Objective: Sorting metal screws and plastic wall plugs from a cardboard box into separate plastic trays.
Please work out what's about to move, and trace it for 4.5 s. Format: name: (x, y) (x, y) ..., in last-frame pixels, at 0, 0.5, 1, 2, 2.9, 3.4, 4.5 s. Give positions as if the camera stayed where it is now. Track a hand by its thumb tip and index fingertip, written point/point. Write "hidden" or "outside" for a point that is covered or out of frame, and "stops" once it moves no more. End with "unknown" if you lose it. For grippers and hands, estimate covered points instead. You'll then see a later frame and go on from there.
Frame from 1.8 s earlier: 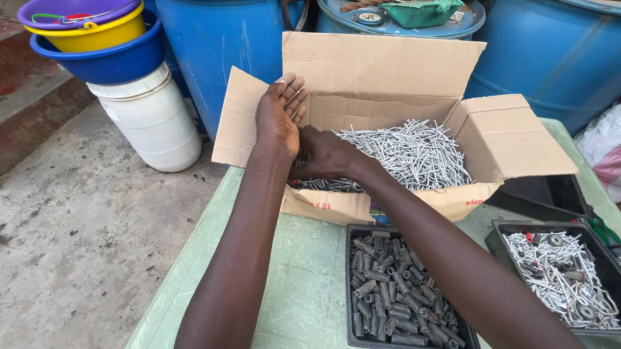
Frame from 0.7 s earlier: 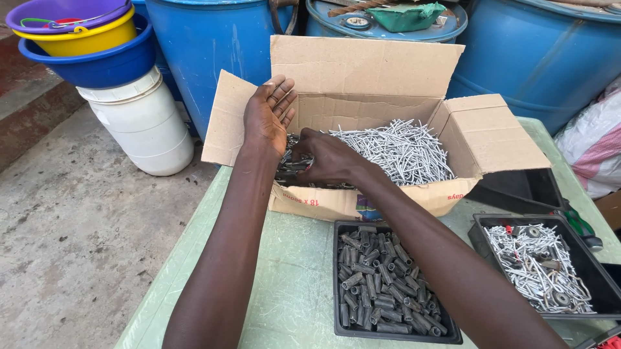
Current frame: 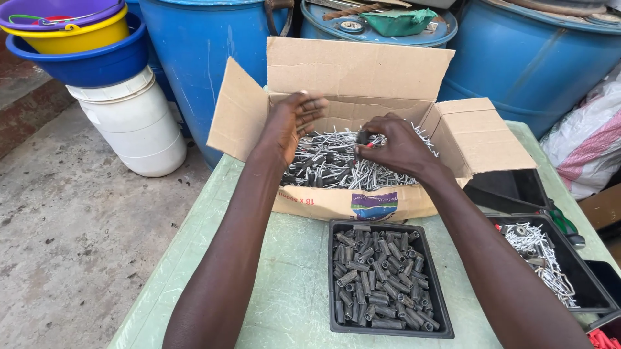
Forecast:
black plastic plug with metal pins: hidden hidden hidden (365, 118) (366, 132) (377, 129) hidden
left hand: (307, 94)/(321, 92) (353, 128)/(359, 118) (355, 140)/(364, 132) (359, 128)/(365, 116) (372, 136)/(377, 127) (372, 134)/(380, 123) (362, 136)/(375, 123)
right hand: (357, 152)/(359, 148) (393, 135)/(385, 132) (382, 138)/(379, 134) (401, 128)/(398, 122) (423, 120)/(424, 122) (389, 126)/(388, 125) (437, 113)/(424, 117)

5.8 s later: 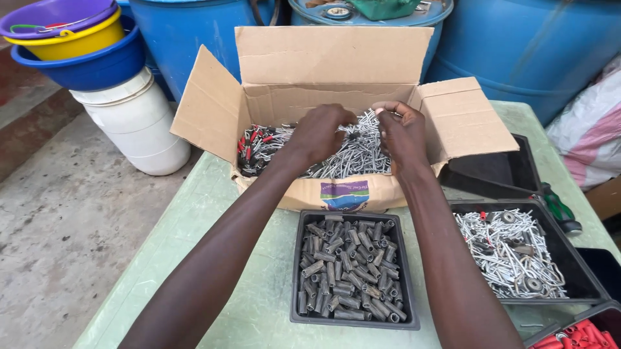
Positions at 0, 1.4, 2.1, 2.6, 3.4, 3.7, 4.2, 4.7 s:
left hand: (345, 134)/(356, 120) (341, 106)/(340, 102) (342, 103)/(343, 94) (348, 105)/(349, 94) (355, 132)/(358, 133) (349, 135)/(358, 136) (348, 112)/(354, 113) (354, 106)/(362, 95)
right hand: (378, 112)/(373, 109) (352, 127)/(346, 133) (367, 109)/(358, 108) (357, 113)/(351, 109) (398, 97)/(388, 114) (403, 99)/(389, 112) (393, 102)/(382, 106) (373, 101)/(367, 107)

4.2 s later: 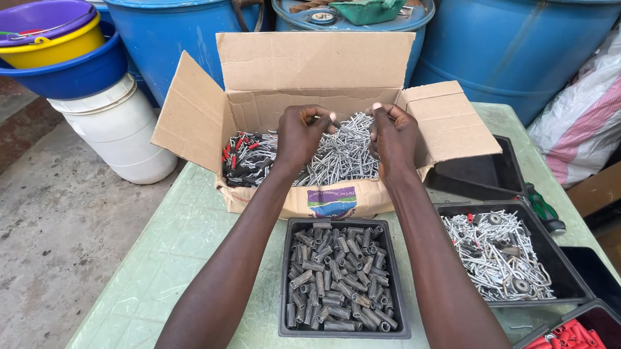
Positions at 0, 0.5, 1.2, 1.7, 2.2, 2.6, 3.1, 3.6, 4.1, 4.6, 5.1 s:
black plastic plug with metal pins: hidden hidden hidden hidden hidden hidden (333, 108) (341, 106) (315, 89) (340, 106) (339, 109)
left hand: (332, 117)/(338, 117) (337, 110)/(345, 99) (353, 123)/(357, 121) (346, 131)/(355, 126) (322, 147)/(327, 146) (323, 157)/(329, 155) (330, 110)/(334, 102) (343, 113)/(343, 104) (318, 94)/(318, 87) (340, 110)/(340, 100) (339, 114)/(338, 106)
right hand: (376, 106)/(366, 110) (355, 106)/(351, 111) (354, 114)/(353, 111) (408, 97)/(395, 101) (410, 95)/(396, 98) (397, 98)/(385, 101) (342, 123)/(343, 118) (339, 122)/(336, 125) (336, 137)/(329, 138) (343, 117)/(341, 112) (344, 116)/(346, 100)

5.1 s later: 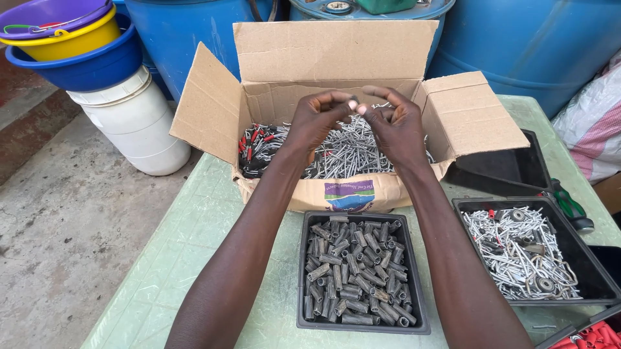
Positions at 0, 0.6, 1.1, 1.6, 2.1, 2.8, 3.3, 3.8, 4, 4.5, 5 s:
handful of black plastic plugs: hidden (412, 119) (397, 129) hidden hidden (400, 123) (391, 123) (391, 123) (390, 122) (391, 123) hidden
black plastic plug with metal pins: hidden hidden (343, 110) (349, 98) (347, 96) hidden hidden hidden hidden hidden hidden
left hand: (355, 106)/(353, 98) (317, 144)/(327, 142) (336, 121)/(347, 111) (350, 102)/(348, 94) (345, 98)/(347, 87) (310, 131)/(316, 128) (289, 145)/(304, 143) (307, 158)/(312, 158) (309, 158)/(312, 156) (311, 146)/(311, 144) (343, 111)/(349, 99)
right hand: (360, 109)/(363, 92) (421, 87)/(402, 93) (392, 95)/(381, 102) (355, 124)/(352, 119) (365, 107)/(360, 101) (400, 86)/(389, 111) (386, 91)/(374, 112) (386, 94)/(373, 111) (386, 94)/(373, 110) (386, 94)/(373, 110) (375, 99)/(365, 108)

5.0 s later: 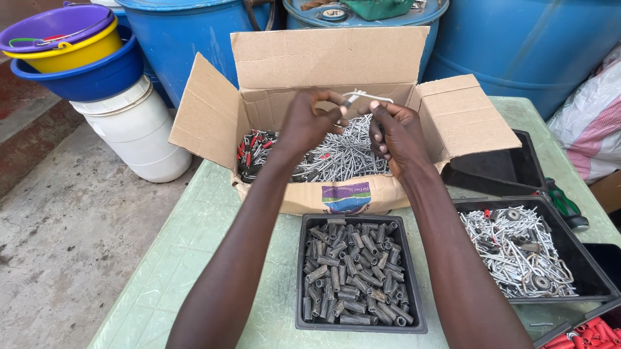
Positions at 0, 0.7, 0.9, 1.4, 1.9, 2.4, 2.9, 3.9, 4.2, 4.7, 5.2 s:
black plastic plug with metal pins: (347, 104) (355, 113) (352, 115) (356, 117) hidden hidden hidden hidden hidden hidden hidden
left hand: (340, 116)/(345, 104) (345, 127)/(344, 119) (341, 127)/(344, 124) (339, 127)/(344, 131) (337, 129)/(342, 139) (333, 126)/(336, 135) (339, 132)/(342, 139) (328, 123)/(332, 115) (329, 124)/(332, 114) (299, 110)/(308, 100) (297, 109)/(303, 99)
right hand: (370, 103)/(361, 112) (358, 113)/(359, 117) (358, 114)/(358, 118) (350, 124)/(347, 118) (356, 115)/(354, 118) (354, 114)/(350, 119) (400, 93)/(391, 107) (341, 245)/(320, 223) (333, 239)/(304, 221) (342, 216)/(319, 203) (327, 177)/(325, 147)

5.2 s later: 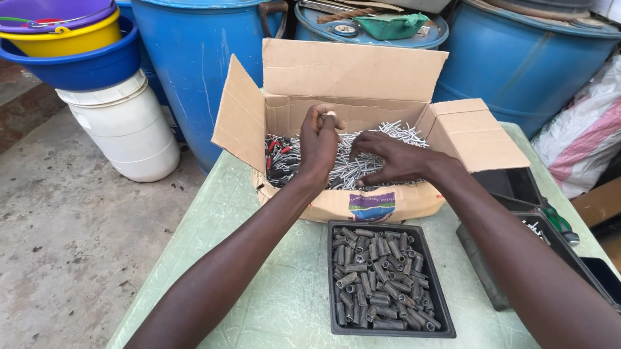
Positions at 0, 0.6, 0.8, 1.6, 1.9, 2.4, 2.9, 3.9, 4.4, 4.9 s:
bunch of silver metal pins: hidden hidden hidden (364, 154) (379, 145) (400, 124) hidden hidden hidden hidden
left hand: (331, 119)/(335, 109) (334, 120)/(338, 109) (335, 120)/(339, 109) (337, 119)/(342, 110) (337, 119)/(343, 109) (336, 119)/(342, 110) (337, 119)/(343, 109) (318, 108)/(324, 101) (328, 107)/(334, 100) (337, 122)/(343, 118)
right hand: (356, 185)/(350, 156) (383, 161)/(381, 145) (383, 165)/(375, 144) (369, 164)/(361, 154) (377, 153)/(372, 141) (402, 132)/(406, 123) (386, 154)/(376, 135) (352, 172)/(337, 161) (359, 156)/(354, 150) (368, 153)/(365, 146)

